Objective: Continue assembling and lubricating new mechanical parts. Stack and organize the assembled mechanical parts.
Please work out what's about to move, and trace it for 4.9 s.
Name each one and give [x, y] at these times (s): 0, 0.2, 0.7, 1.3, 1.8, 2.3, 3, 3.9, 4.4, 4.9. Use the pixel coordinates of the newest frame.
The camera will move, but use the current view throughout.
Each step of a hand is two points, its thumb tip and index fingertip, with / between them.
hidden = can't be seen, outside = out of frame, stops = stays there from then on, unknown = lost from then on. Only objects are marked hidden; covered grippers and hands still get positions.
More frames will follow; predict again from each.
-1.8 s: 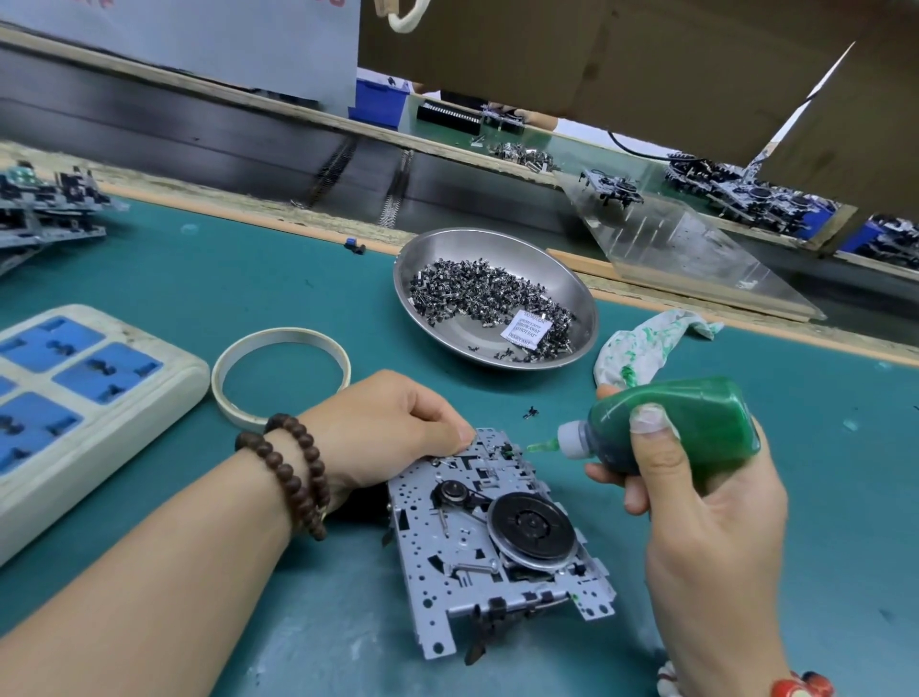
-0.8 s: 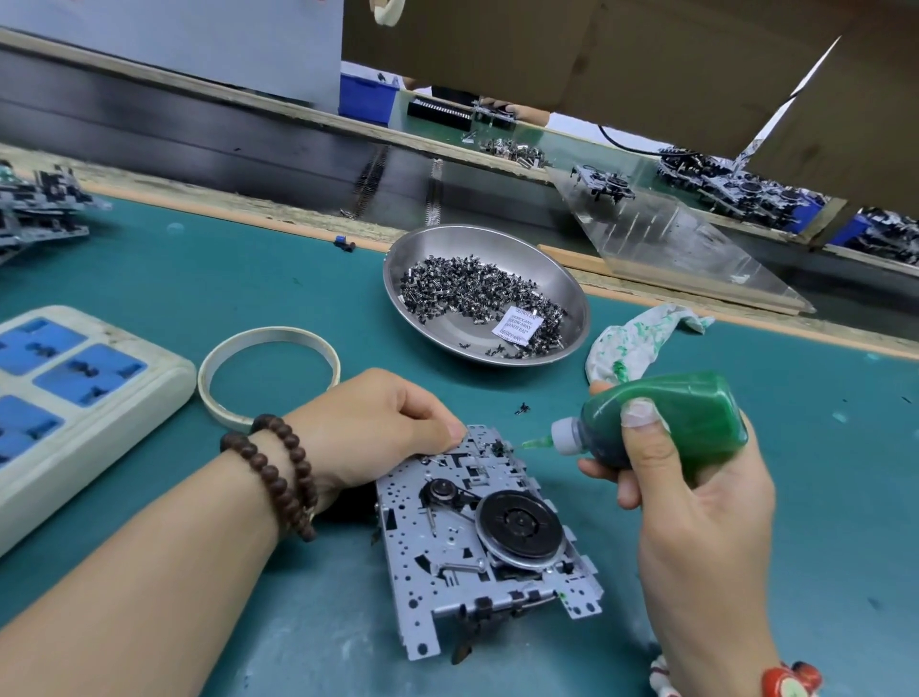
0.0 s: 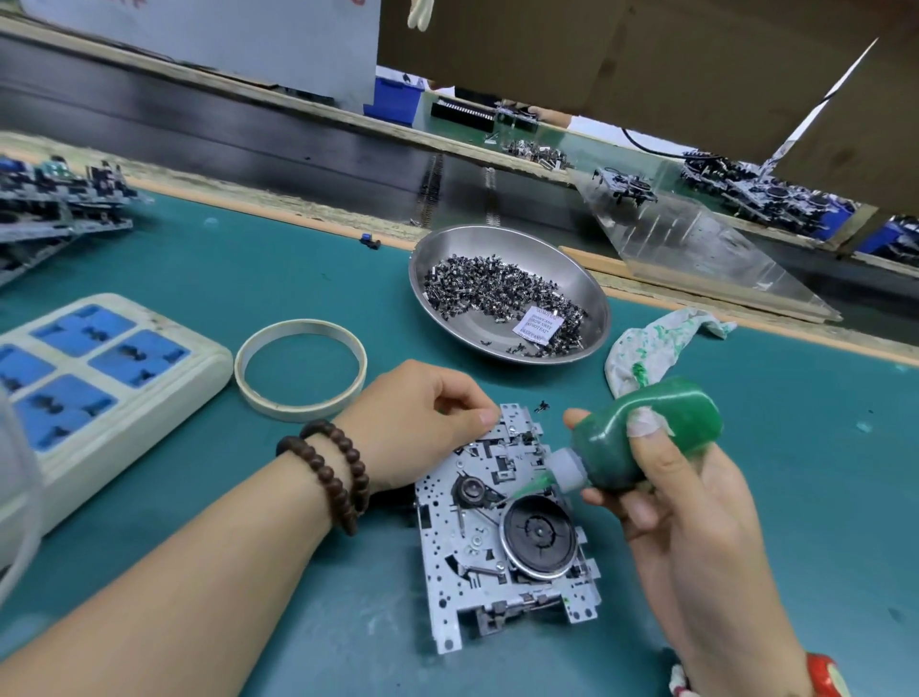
green squeeze bottle: [642, 434] [617, 442] [601, 444] [606, 443] [731, 457] [699, 445] [800, 435] hidden hidden hidden
metal cassette mechanism: [503, 529] [507, 529] [508, 528] [505, 525] [487, 513] [516, 447] [712, 271] [674, 254] [683, 215] [683, 215]
left hand: [501, 412]/[502, 428] [502, 409]/[502, 428] [505, 407]/[504, 428] [502, 407]/[502, 424] [501, 415]/[508, 426] [548, 343]/[560, 359] [774, 164]/[787, 175] [668, 241]/[680, 238] unknown
right hand: [622, 415]/[603, 424] [630, 427]/[577, 435] [595, 419]/[560, 439] [564, 424]/[564, 441] [739, 416]/[662, 418] [639, 475]/[674, 432] outside/[859, 285] [727, 236]/[717, 258] unknown

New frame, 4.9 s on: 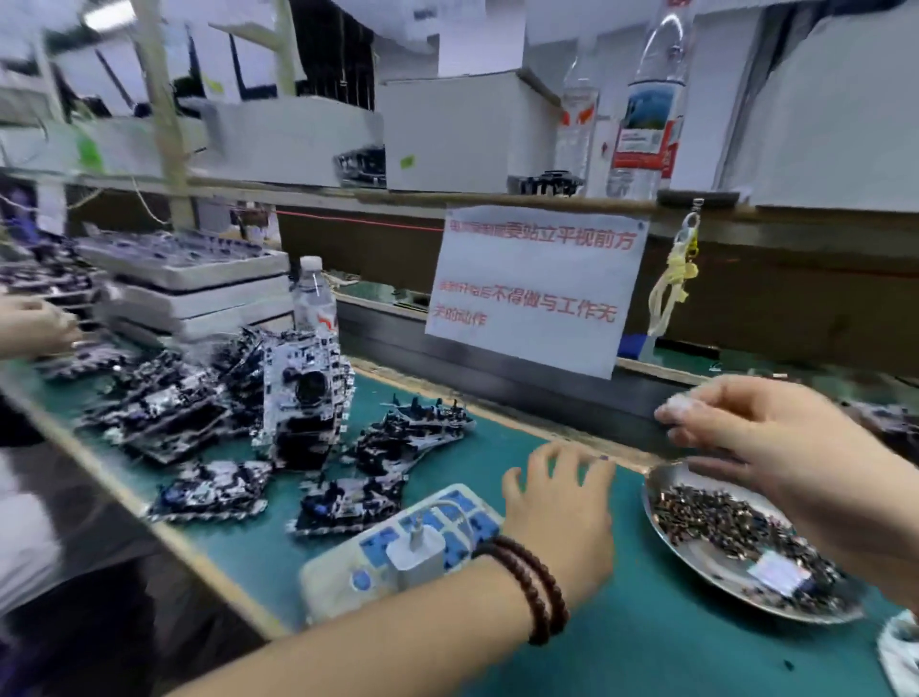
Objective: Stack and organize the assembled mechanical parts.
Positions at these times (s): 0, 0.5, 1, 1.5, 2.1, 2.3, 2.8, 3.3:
metal cassette mechanism: [424, 421] [424, 421] [424, 421] [424, 421] [405, 427] [412, 421] [480, 398] [549, 430]
metal cassette mechanism: [345, 506] [345, 506] [345, 506] [345, 506] [353, 493] [359, 493] [358, 489] [363, 470]
left hand: [599, 505]/[604, 453] [506, 533]/[507, 497] unknown
right hand: [651, 405]/[653, 425] [507, 518]/[508, 533] [497, 433]/[484, 439] [406, 441]/[395, 370] [415, 440]/[385, 395] [423, 419]/[399, 384] [474, 385]/[475, 365] [554, 411]/[550, 398]

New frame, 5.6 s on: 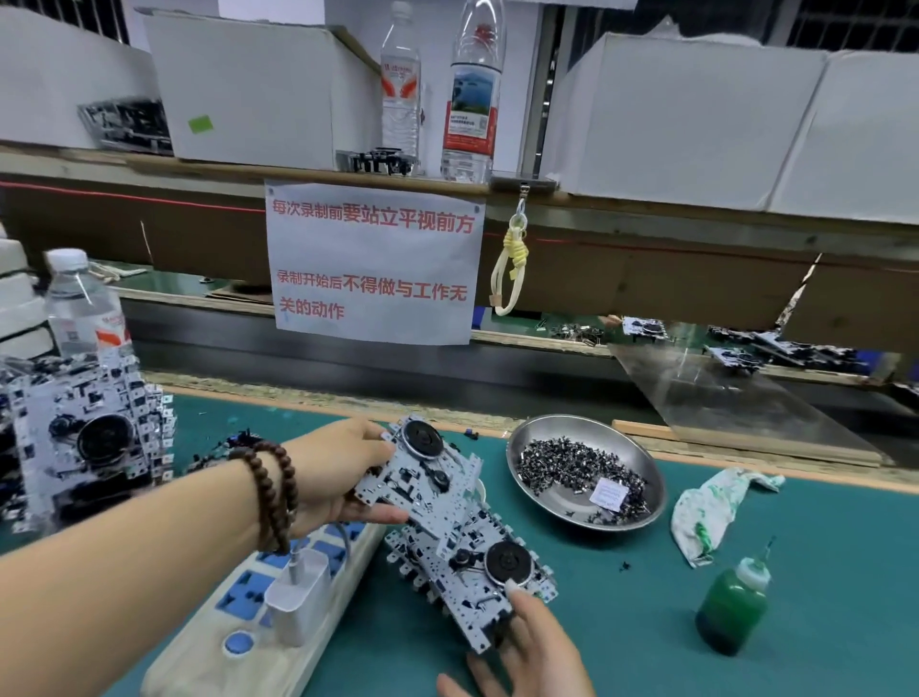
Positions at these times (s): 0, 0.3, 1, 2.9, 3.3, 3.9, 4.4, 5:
metal cassette mechanism: [424, 474] [462, 498] [475, 587] [480, 545] [460, 522] [427, 484] stops
stack of cassette mechanisms: [86, 438] [86, 438] [86, 438] [86, 438] [86, 438] [86, 438] [86, 438] [107, 437]
left hand: [387, 445]/[389, 443] [419, 473]/[420, 471] [494, 516]/[493, 529] unknown

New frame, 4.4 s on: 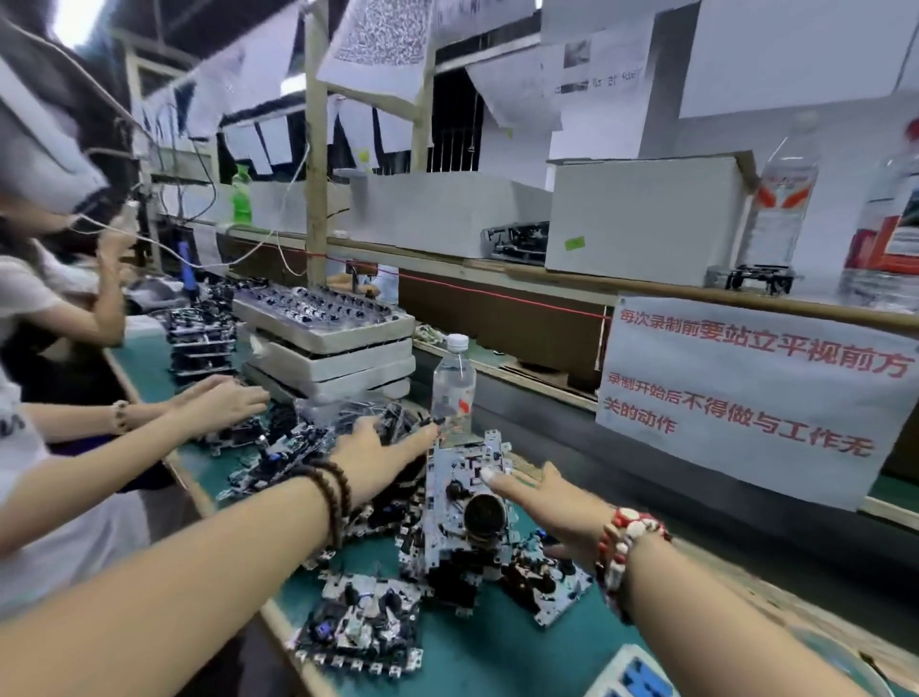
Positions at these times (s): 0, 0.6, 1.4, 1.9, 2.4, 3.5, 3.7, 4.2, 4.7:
stack of cassette mechanisms: [467, 510] [471, 507] [509, 488] [553, 480] [608, 469] outside outside outside hidden
left hand: [437, 420]/[380, 414] [460, 473]/[416, 475] [508, 437]/[462, 463] unknown
right hand: [478, 463]/[540, 454] [470, 474]/[506, 486] [515, 458]/[499, 468] unknown

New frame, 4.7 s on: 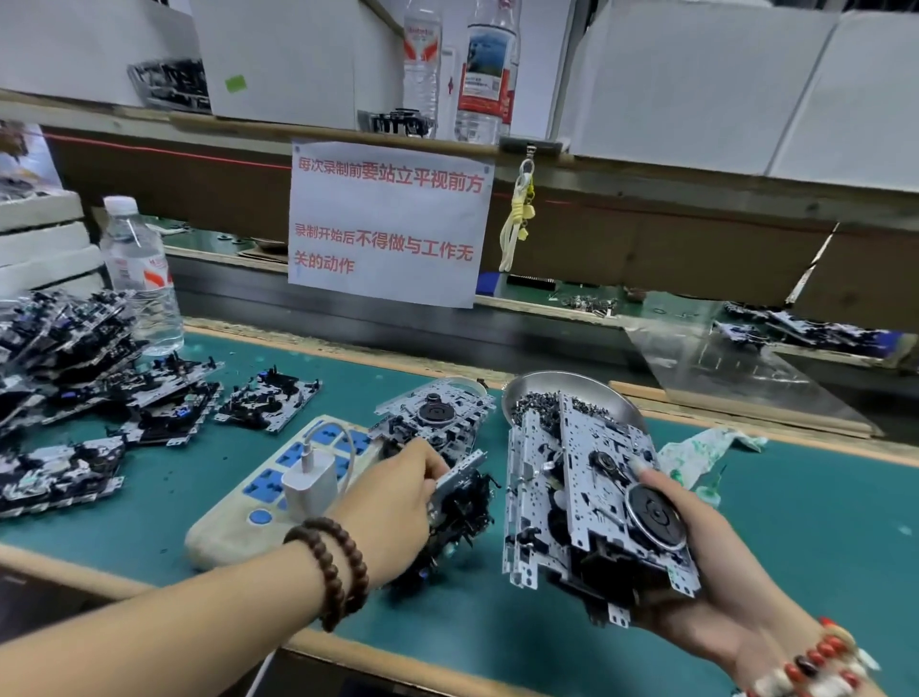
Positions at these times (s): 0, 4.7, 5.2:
metal cassette mechanism: [452, 514] [394, 518] [394, 518]

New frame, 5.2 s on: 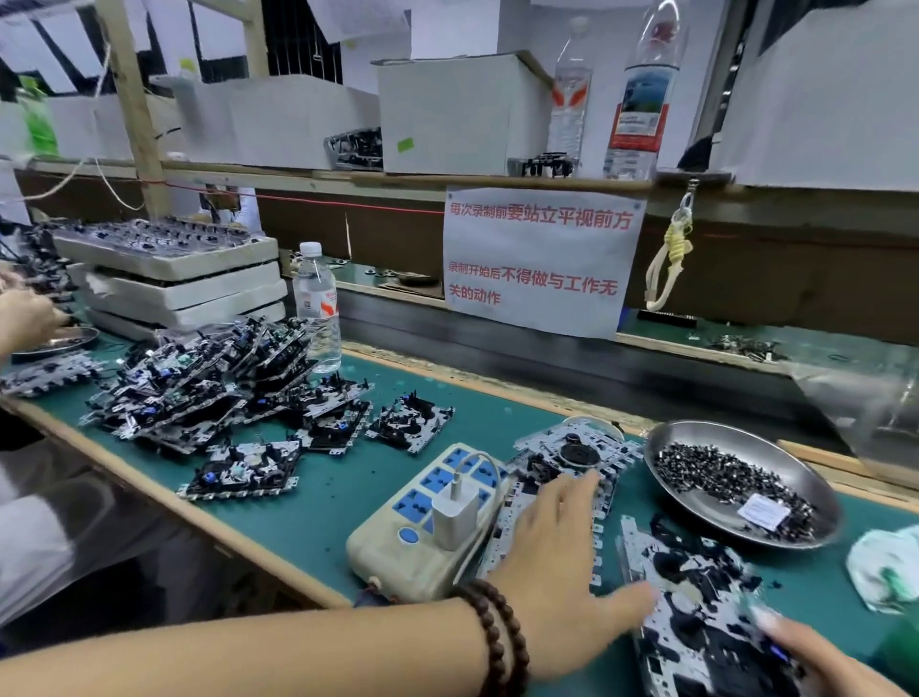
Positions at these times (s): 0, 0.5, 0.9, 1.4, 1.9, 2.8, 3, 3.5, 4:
stack of cassette mechanisms: hidden hidden [636, 448] [573, 488] [574, 416] [582, 407] [579, 405] [574, 424] [572, 440]

